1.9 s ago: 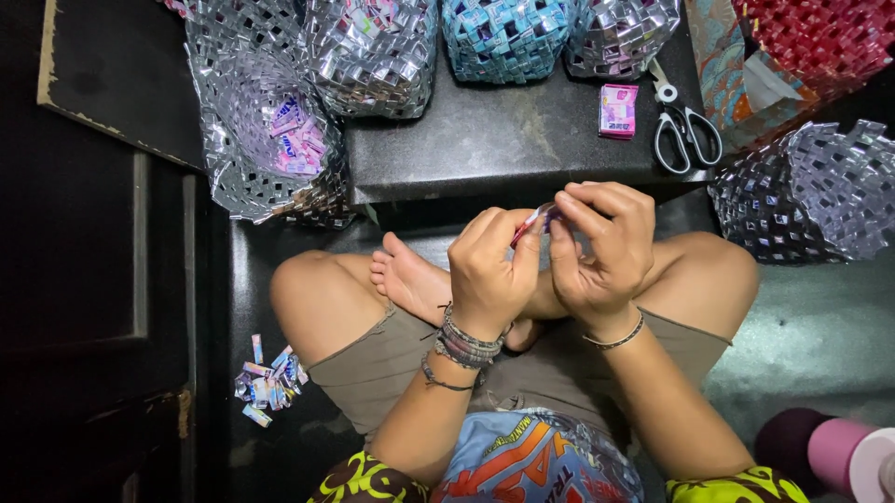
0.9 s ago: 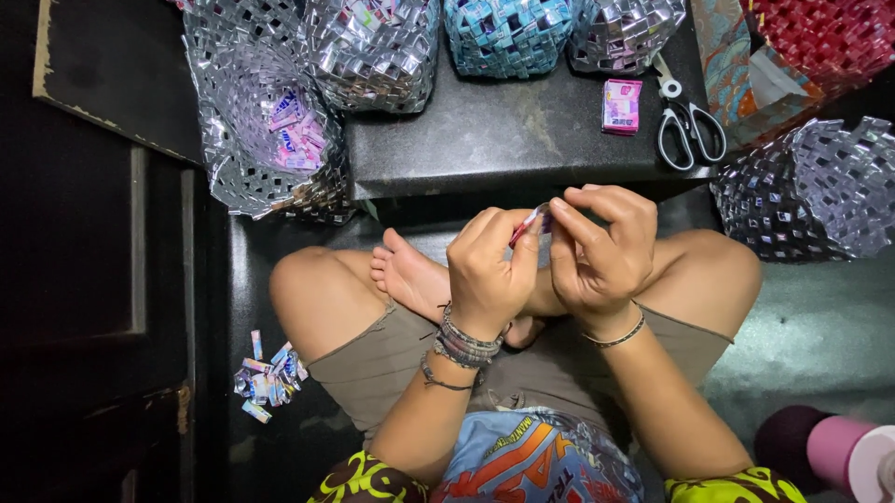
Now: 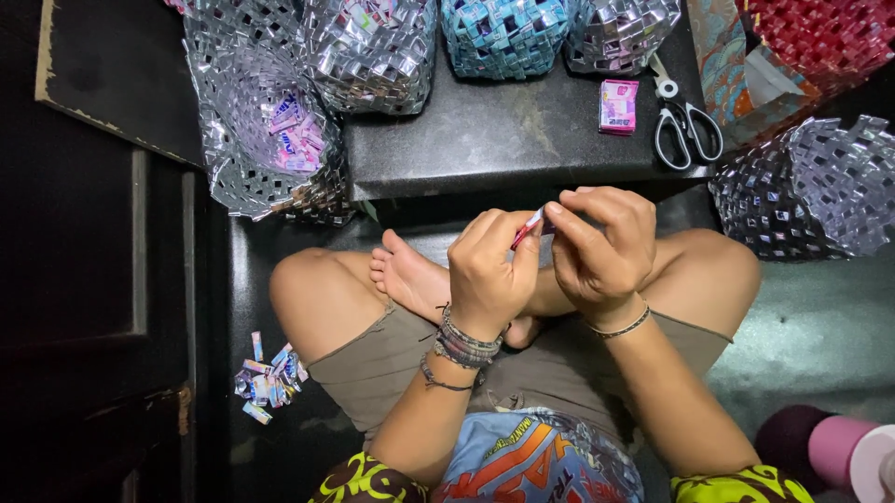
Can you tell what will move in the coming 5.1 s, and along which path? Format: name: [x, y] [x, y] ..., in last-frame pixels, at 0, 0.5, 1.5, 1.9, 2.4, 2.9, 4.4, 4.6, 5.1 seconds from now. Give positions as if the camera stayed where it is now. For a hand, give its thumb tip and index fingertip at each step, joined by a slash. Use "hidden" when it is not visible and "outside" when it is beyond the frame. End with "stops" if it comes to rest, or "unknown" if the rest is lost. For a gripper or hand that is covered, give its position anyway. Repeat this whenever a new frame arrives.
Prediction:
pink and purple plastic wrapper: [530, 225] [535, 224] [532, 224] [530, 219] [524, 215] [520, 213] [511, 222] [541, 205] [529, 205]
left hand: [534, 220]/[540, 223] [535, 220]/[542, 220] [538, 222]/[541, 225] [536, 218]/[540, 222] [527, 213]/[536, 219] [528, 212]/[537, 227] [494, 198]/[481, 245] [478, 208]/[501, 217] [531, 236]/[514, 186]
right hand: [555, 213]/[542, 204] [555, 204]/[549, 207] [551, 203]/[550, 205] [547, 200]/[542, 200] [545, 202]/[545, 197] [544, 196]/[524, 198] [519, 255]/[528, 259] [546, 234]/[559, 240] [525, 251]/[538, 240]

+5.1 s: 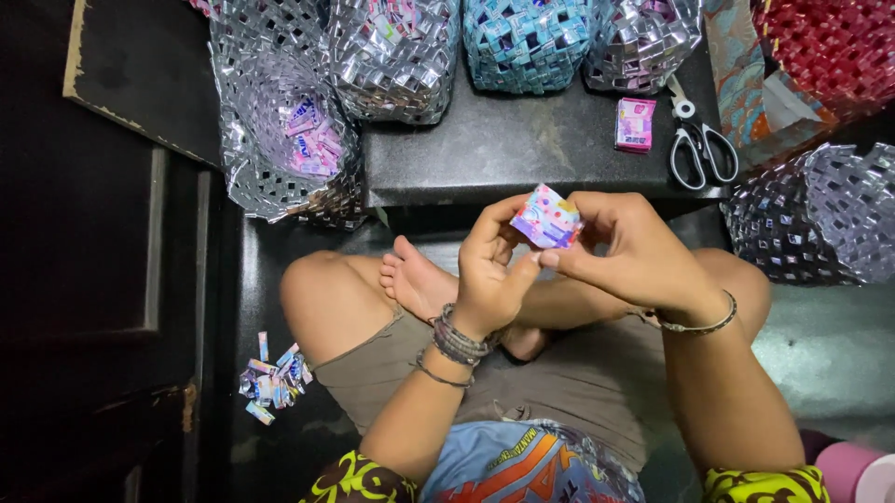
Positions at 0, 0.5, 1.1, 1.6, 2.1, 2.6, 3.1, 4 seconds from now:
pink and purple plastic wrapper: [547, 218] [529, 236] [547, 242] [556, 247] [556, 290] [559, 243] [566, 226] [552, 225]
left hand: [546, 248]/[532, 198] [504, 230]/[513, 215] [526, 237]/[524, 216] [538, 241]/[555, 229] [536, 290]/[531, 273] [539, 251]/[545, 206] [555, 221]/[556, 217] [541, 214]/[536, 225]
right hand: [541, 263]/[553, 252] [533, 270]/[550, 236] [562, 232]/[583, 229] [572, 236]/[565, 238] [579, 321]/[585, 298] [587, 242]/[608, 228] [566, 224]/[566, 219] [556, 218]/[552, 226]

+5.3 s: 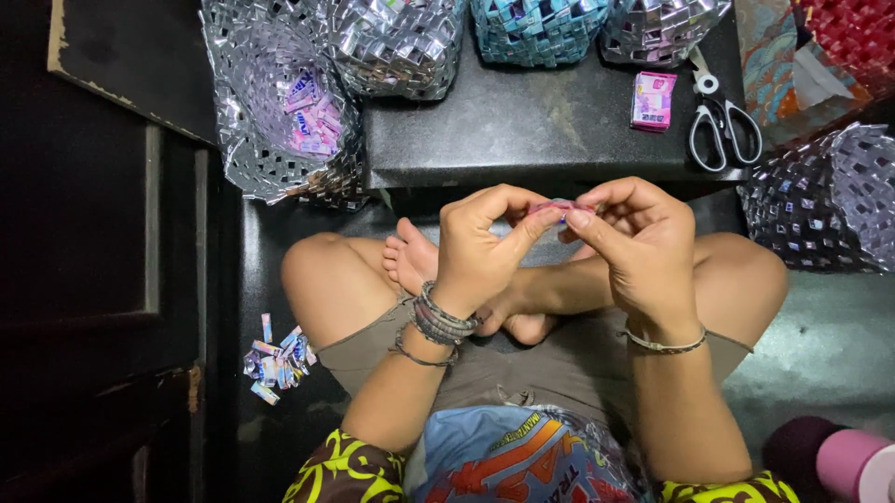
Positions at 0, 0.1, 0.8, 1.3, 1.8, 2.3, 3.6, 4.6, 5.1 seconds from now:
pink and purple plastic wrapper: [557, 211] [556, 213] [568, 220] [568, 234] [577, 232] [573, 218] [575, 181] [564, 191] [550, 184]
left hand: [559, 213]/[550, 207] [557, 214]/[551, 209] [553, 222]/[557, 210] [544, 228]/[554, 220] [530, 234]/[551, 238] [575, 230]/[581, 214] [554, 176]/[566, 184] [540, 189]/[561, 177] [539, 198]/[513, 147]
right hand: [568, 212]/[580, 197] [577, 214]/[588, 203] [580, 225]/[577, 210] [595, 236]/[591, 224] [618, 251]/[603, 238] [614, 243]/[597, 239] [588, 177]/[594, 184] [584, 190]/[573, 158] [567, 196]/[603, 122]

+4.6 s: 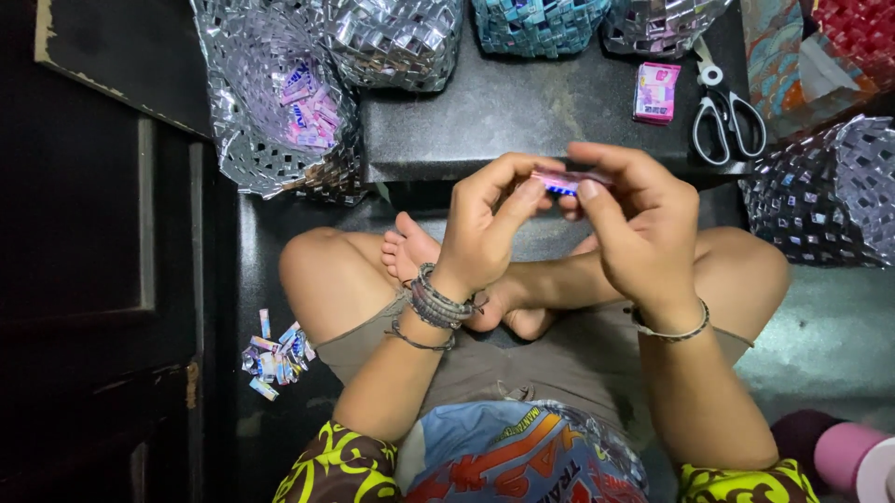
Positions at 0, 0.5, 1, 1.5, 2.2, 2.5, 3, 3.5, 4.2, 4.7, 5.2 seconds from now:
pink and purple plastic wrapper: [566, 183] [552, 175] [563, 184] [594, 181] [579, 203] [603, 197] [620, 213] [622, 221] [596, 276] [588, 244] [611, 200]
left hand: [542, 181]/[564, 169] [541, 191]/[515, 137] [540, 193]/[522, 123] [575, 183]/[540, 118] [563, 206]/[531, 187] [586, 186]/[561, 159] [609, 212]/[591, 197] [606, 226]/[613, 207] [548, 283]/[561, 270] [561, 260]/[559, 242] [588, 212]/[587, 205]
right hand: [587, 182]/[576, 149] [569, 189]/[607, 111] [568, 207]/[616, 104] [602, 221]/[644, 105] [583, 201]/[612, 181] [619, 196]/[634, 195] [640, 220]/[659, 215] [639, 226]/[648, 217] [645, 297]/[630, 298] [629, 254]/[631, 257] [626, 216]/[627, 210]

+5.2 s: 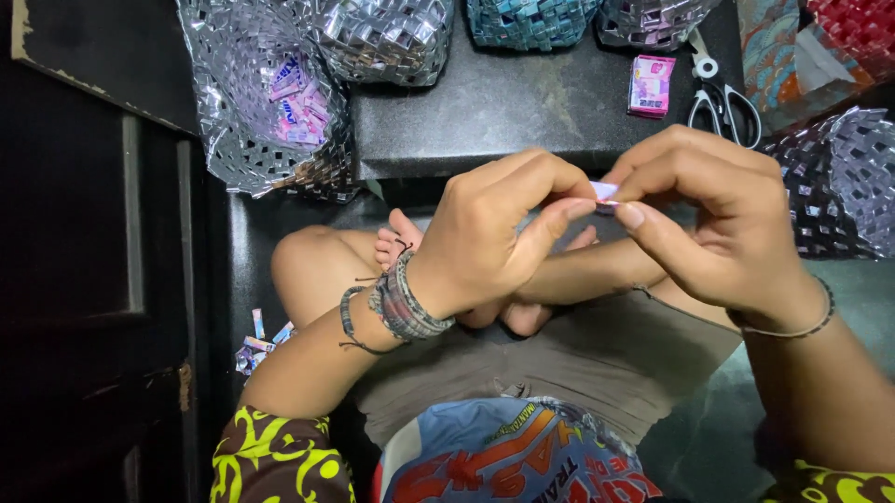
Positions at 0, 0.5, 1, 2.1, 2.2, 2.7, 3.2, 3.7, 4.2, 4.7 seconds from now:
pink and purple plastic wrapper: [603, 196] [596, 176] [581, 157] [564, 183] [553, 174] [527, 181] [559, 90] outside hidden hidden
left hand: [578, 208]/[577, 201] [573, 191]/[568, 187] [580, 169]/[582, 142] [544, 179]/[555, 169] [535, 183]/[533, 142] [527, 170]/[564, 171] [470, 85]/[496, 66] [477, 31]/[497, 30] [558, 60]/[556, 44] [579, 39]/[580, 33]
right hand: [619, 211]/[621, 205] [603, 191]/[612, 188] [617, 158]/[644, 132] [594, 176]/[589, 176] [583, 176]/[589, 172] [554, 189]/[565, 183] [578, 109]/[584, 100] outside [588, 34]/[582, 47] [604, 55]/[648, 20]

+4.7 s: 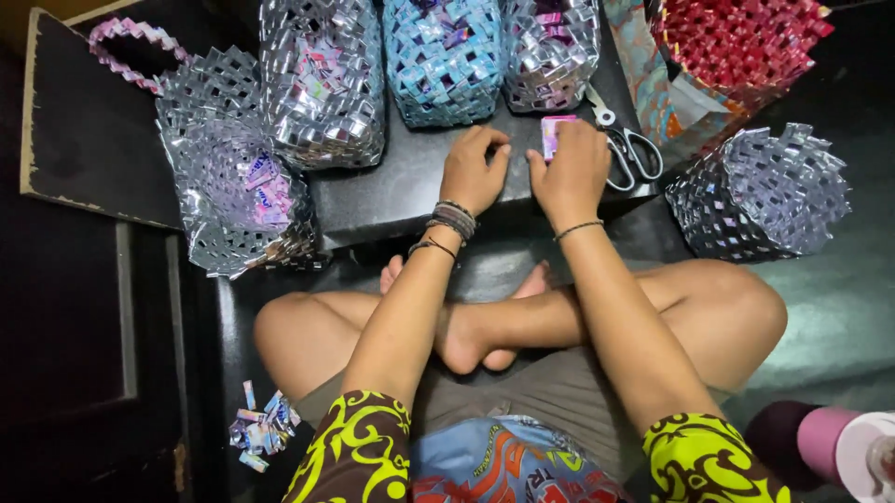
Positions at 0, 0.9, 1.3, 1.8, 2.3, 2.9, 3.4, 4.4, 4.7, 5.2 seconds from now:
pink plastic wrapper: [555, 133] [551, 151] [556, 159] [547, 150] [541, 148] [538, 141] [539, 138] [534, 140] [547, 137] [536, 138]
left hand: [506, 149]/[506, 144] [544, 169]/[547, 146] [538, 175]/[546, 149] [533, 171]/[538, 141] [527, 169]/[532, 140] [527, 163]/[530, 136] [525, 162]/[530, 132] [526, 159]/[533, 128] [522, 156]/[528, 115] [526, 139]/[530, 160]
right hand: [530, 156]/[557, 129] [550, 168]/[552, 159] [551, 166]/[567, 143] [550, 157]/[569, 123] [545, 154]/[560, 126] [543, 150]/[560, 117] [546, 145]/[561, 120] [542, 156]/[549, 148] [562, 145]/[564, 142] [553, 148]/[552, 156]

